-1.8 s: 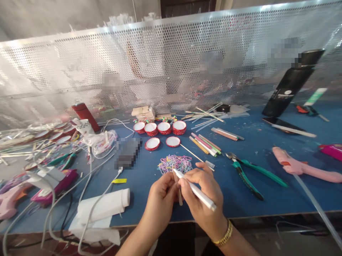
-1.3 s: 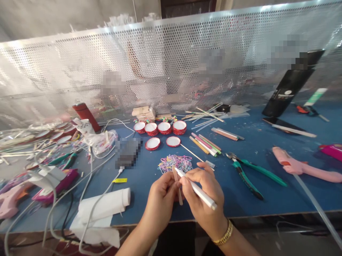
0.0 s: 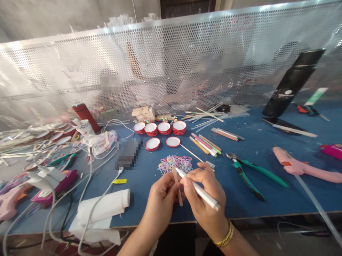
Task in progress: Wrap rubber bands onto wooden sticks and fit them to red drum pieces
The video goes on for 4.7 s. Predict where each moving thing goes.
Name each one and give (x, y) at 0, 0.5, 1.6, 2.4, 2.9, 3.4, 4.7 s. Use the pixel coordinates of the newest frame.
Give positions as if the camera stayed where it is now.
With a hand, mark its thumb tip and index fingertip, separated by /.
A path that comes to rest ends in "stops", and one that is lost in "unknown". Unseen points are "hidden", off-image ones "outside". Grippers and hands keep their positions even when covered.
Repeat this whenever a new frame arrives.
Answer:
left hand: (186, 180)/(182, 187) (187, 179)/(182, 189) (187, 184)/(189, 192) (184, 182)/(186, 187) (183, 182)/(183, 191) stops
right hand: (187, 179)/(187, 183) (185, 179)/(186, 183) (183, 175)/(183, 171) (191, 182)/(191, 182) (188, 181)/(187, 183) stops

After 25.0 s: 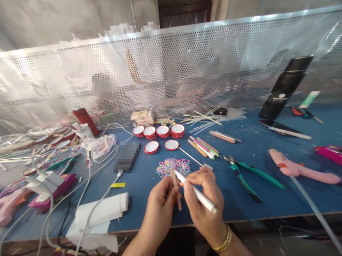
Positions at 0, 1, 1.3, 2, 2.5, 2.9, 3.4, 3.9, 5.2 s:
right hand: (187, 183)/(185, 186) (188, 181)/(181, 177) (188, 182)/(184, 179) (189, 182)/(189, 186) (187, 184)/(186, 191) (184, 185)/(184, 191) (186, 185)/(184, 190) (186, 184)/(184, 189) (186, 183)/(185, 186)

